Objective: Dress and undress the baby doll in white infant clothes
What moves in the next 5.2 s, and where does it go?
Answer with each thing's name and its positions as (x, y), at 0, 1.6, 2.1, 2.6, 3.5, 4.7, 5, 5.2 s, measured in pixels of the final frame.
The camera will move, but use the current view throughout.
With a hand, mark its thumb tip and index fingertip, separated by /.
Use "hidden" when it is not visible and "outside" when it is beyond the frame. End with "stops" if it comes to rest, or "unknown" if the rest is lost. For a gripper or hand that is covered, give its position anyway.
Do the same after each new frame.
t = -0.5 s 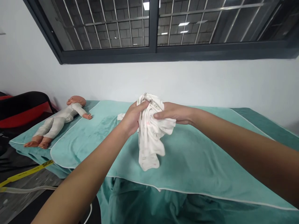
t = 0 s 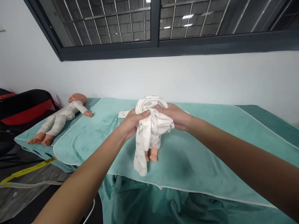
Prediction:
white patterned baby pants: (149, 128) (148, 153) (149, 175) (150, 164) (152, 149) (148, 147) (148, 144) (148, 143)
left hand: (152, 114)/(152, 111) (154, 140)/(156, 139) (156, 163)/(161, 160) (156, 152)/(159, 151) (160, 130)/(160, 130) (148, 119)/(151, 125) (150, 124)/(149, 127) (150, 125)/(149, 125)
right hand: (154, 110)/(148, 112) (155, 149)/(148, 146) (157, 175)/(152, 172) (161, 158)/(158, 154) (166, 137)/(164, 132) (145, 131)/(149, 130) (153, 126)/(156, 125) (154, 125)/(156, 125)

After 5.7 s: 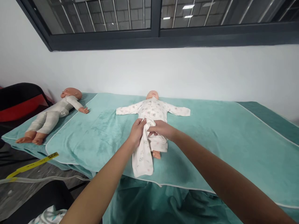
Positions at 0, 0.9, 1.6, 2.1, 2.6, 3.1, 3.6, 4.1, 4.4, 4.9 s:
white patterned baby pants: (148, 143) (150, 141) (151, 143) (151, 140) (150, 138) (154, 137) (155, 138) (155, 150) (149, 156) (150, 156)
left hand: (148, 119)/(146, 123) (150, 121)/(149, 120) (152, 128)/(153, 124) (152, 128)/(152, 125) (147, 123)/(148, 124) (152, 131)/(153, 125) (151, 128)/(155, 130) (153, 148)/(149, 141) (143, 160)/(141, 157) (143, 157)/(145, 155)
right hand: (147, 132)/(150, 132) (155, 121)/(150, 122) (152, 125)/(149, 126) (151, 130)/(148, 127) (149, 136)/(146, 134) (152, 126)/(149, 127) (151, 126)/(148, 128) (150, 146)/(150, 143) (150, 150)/(149, 149) (149, 149)/(147, 146)

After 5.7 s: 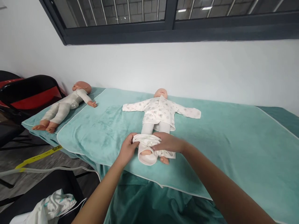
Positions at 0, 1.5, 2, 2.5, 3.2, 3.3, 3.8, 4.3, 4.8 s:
white patterned baby pants: (152, 147) (157, 140) (157, 140) (154, 143) (154, 144) (154, 145) (155, 142) (157, 142) (157, 139)
left hand: (139, 142)/(140, 138) (137, 115)/(138, 117) (140, 125)/(142, 124) (144, 127)/(142, 132) (145, 130)/(142, 134) (145, 134)/(145, 135) (146, 136)/(146, 136) (156, 128)/(156, 131) (150, 119)/(151, 118)
right hand: (152, 150)/(149, 143) (194, 115)/(195, 118) (167, 129)/(169, 131) (169, 146)/(169, 145) (165, 139)/(166, 138) (166, 140)/(169, 141) (162, 126)/(164, 127) (164, 126)/(161, 123) (165, 123)/(162, 116)

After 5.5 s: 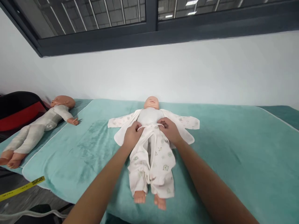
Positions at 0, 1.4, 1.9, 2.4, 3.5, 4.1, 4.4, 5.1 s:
white patterned baby pants: (151, 159) (146, 161) (150, 162) (152, 161) (150, 154) (151, 153) (152, 152) (150, 150)
left hand: (142, 128)/(141, 129) (131, 139)/(129, 138) (138, 136)/(139, 135) (137, 129)/(132, 136) (135, 129)/(133, 128) (139, 123)/(138, 121) (140, 121)/(140, 119) (139, 113)/(138, 115)
right hand: (161, 125)/(158, 122) (161, 138)/(166, 140) (156, 130)/(157, 132) (164, 132)/(171, 136) (166, 124)/(168, 128) (165, 114)/(168, 118) (163, 116)/(164, 120) (160, 111)/(163, 113)

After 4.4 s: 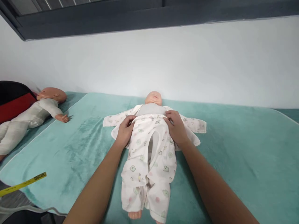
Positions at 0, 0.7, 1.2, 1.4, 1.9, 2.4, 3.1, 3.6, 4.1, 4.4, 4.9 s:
white patterned baby pants: (149, 162) (148, 157) (147, 158) (147, 156) (147, 156) (147, 155) (148, 158) (146, 152) stops
left hand: (137, 123)/(137, 120) (137, 112)/(135, 114) (135, 121)/(136, 122) (134, 131)/(136, 130) (135, 131)/(140, 127) (136, 130)/(141, 127) (136, 133)/(139, 130) (136, 122)/(136, 121) (137, 120)/(135, 121) (140, 125)/(140, 121) (138, 121)/(139, 116)
right hand: (165, 118)/(166, 122) (161, 111)/(165, 113) (165, 122)/(168, 128) (166, 132)/(166, 131) (167, 133)/(166, 130) (167, 134)/(165, 130) (168, 137)/(166, 139) (163, 130)/(161, 126) unknown

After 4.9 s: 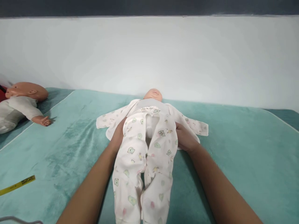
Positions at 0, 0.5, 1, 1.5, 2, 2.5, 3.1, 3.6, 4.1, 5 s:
white patterned baby pants: (146, 159) (150, 158) (146, 159) (146, 159) (147, 160) (147, 158) (149, 153) (149, 154) stops
left hand: (137, 126)/(138, 119) (134, 125)/(134, 124) (133, 123)/(134, 117) (132, 117)/(133, 119) (134, 118)/(135, 118) (136, 120)/(135, 120) (137, 108)/(136, 109) (135, 106)/(137, 109) (136, 109)/(136, 112) (132, 115)/(134, 116)
right hand: (164, 132)/(160, 128) (164, 125)/(164, 123) (169, 122)/(168, 123) (166, 116)/(169, 121) (163, 112)/(162, 114) (152, 112)/(157, 115) (157, 104)/(162, 108) (160, 109)/(164, 112) (162, 108)/(164, 111) (168, 113)/(166, 112)

